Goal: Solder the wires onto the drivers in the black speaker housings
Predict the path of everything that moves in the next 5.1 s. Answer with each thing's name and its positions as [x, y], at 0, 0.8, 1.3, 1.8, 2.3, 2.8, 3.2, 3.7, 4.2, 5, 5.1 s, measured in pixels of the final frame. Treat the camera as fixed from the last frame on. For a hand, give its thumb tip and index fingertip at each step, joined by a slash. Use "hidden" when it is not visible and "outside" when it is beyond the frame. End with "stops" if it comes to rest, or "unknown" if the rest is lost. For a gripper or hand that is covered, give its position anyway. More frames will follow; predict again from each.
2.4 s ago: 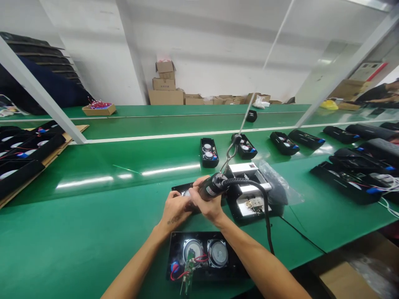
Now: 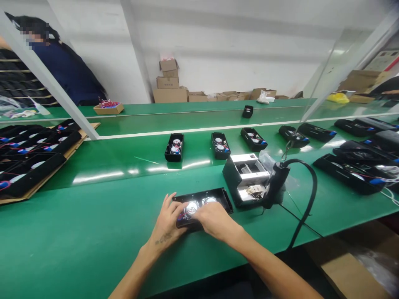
black corded electric screwdriver: [275, 186] [275, 186] [275, 186] [275, 186] [275, 186] [273, 185] [324, 186] [288, 194] [257, 189] [240, 204] [241, 196]
black two-driver speaker housing: [202, 208] [198, 201] [197, 197] [197, 198] [199, 200] [201, 211] [199, 201] [201, 202] [202, 202] [201, 202] [199, 200]
left hand: [185, 221]/[189, 204] [190, 211]/[193, 194] [190, 204]/[191, 191] [190, 206]/[191, 193] [190, 209]/[192, 197] [188, 220]/[195, 217] [192, 212]/[195, 207] [192, 212]/[198, 206] [192, 211]/[199, 207] [192, 211]/[198, 207] [192, 211]/[197, 203]
right hand: [203, 217]/[199, 223] [196, 211]/[193, 204] [195, 205]/[192, 199] [195, 206]/[190, 199] [196, 210]/[190, 204] [261, 187]/[270, 184] [287, 177]/[298, 176] [258, 188]/[265, 182] [233, 186]/[238, 181] [216, 196]/[222, 193] [224, 193]/[230, 187]

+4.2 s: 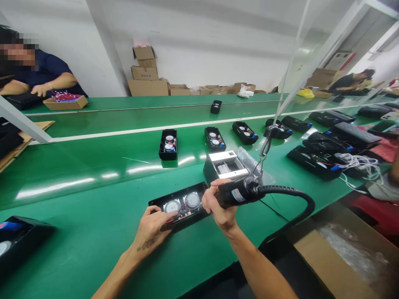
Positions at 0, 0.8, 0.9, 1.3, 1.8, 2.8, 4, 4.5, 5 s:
black corded electric screwdriver: [234, 194] [218, 209] [219, 201] [276, 179] [229, 207] [185, 209] hidden [247, 187] [247, 187]
black two-driver speaker housing: [181, 208] [181, 207] [178, 205] [180, 205] [182, 209] [178, 208] [133, 154] stops
black two-driver speaker housing: [17, 246] [17, 246] [17, 246] [17, 246] [17, 246] [17, 246] [17, 246] [35, 249] [48, 251]
left hand: [169, 220]/[177, 214] [170, 220]/[176, 214] [170, 219]/[175, 210] [169, 219]/[176, 208] [173, 223]/[180, 209] [172, 222]/[173, 230] [88, 194]/[87, 184] unknown
right hand: [207, 193]/[214, 186] [191, 205]/[196, 201] [199, 202]/[204, 195] [252, 172]/[261, 173] [198, 209]/[204, 200] [161, 217]/[168, 214] unknown

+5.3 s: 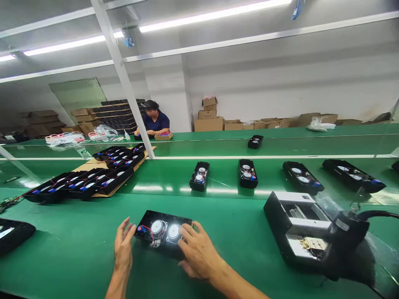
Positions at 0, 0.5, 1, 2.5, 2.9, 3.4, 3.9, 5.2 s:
black two-driver speaker housing: [165, 231] [227, 253] [237, 256] [232, 236] [233, 236] [239, 251] [237, 259] [238, 244]
left hand: [136, 227]/[134, 220] [201, 251]/[201, 241] [220, 275]/[224, 237] [226, 244]/[229, 226] [226, 245]/[229, 227] [224, 266]/[233, 242] [216, 267]/[235, 255] [232, 257]/[240, 241]
right hand: [180, 263]/[181, 247] [250, 285]/[245, 266] [243, 264]/[240, 270] [232, 249]/[227, 235] [231, 248]/[229, 238] [239, 271]/[229, 258] [327, 244]/[367, 242] unknown

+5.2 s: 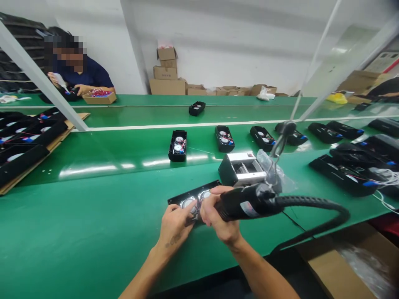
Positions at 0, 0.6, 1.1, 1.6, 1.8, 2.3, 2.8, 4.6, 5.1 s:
black corded electric screwdriver: hidden [213, 203] [223, 205] [273, 198] [294, 195] [245, 196] [230, 196] [267, 186] [267, 186]
black two-driver speaker housing: [196, 204] [194, 202] [194, 200] [188, 202] [187, 204] [187, 204] [185, 202] [154, 144] [154, 144]
black two-driver speaker housing: hidden hidden hidden hidden hidden hidden hidden [34, 222] [105, 220]
left hand: [189, 217]/[196, 203] [189, 216]/[192, 219] [185, 215]/[189, 212] [192, 214]/[191, 202] [200, 215]/[194, 205] [199, 213]/[192, 216] [200, 213]/[192, 216] [19, 245]/[17, 241] unknown

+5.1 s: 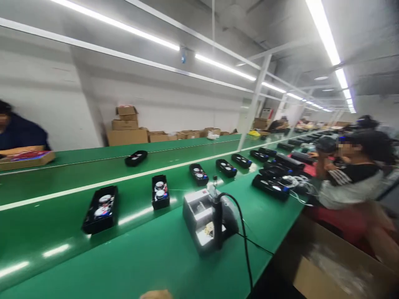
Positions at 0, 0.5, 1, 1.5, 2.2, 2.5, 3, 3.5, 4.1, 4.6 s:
black two-driver speaker housing: outside outside [149, 288] [154, 284] [155, 283] [151, 269] [147, 270] [147, 268] [148, 269] [154, 290]

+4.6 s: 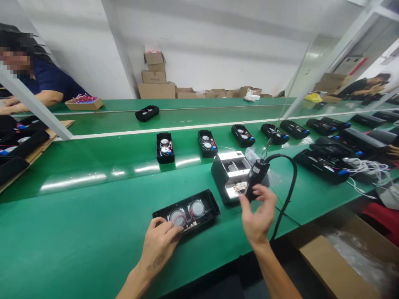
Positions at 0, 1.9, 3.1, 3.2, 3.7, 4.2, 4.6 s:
black corded electric screwdriver: [255, 180] hidden [255, 192] [238, 196] [210, 193] [313, 178] [313, 181]
black two-driver speaker housing: [186, 215] [190, 201] [191, 200] [190, 202] [187, 203] [191, 199] [190, 200]
left hand: [176, 231]/[182, 231] [183, 210]/[186, 212] [180, 212]/[185, 211] stops

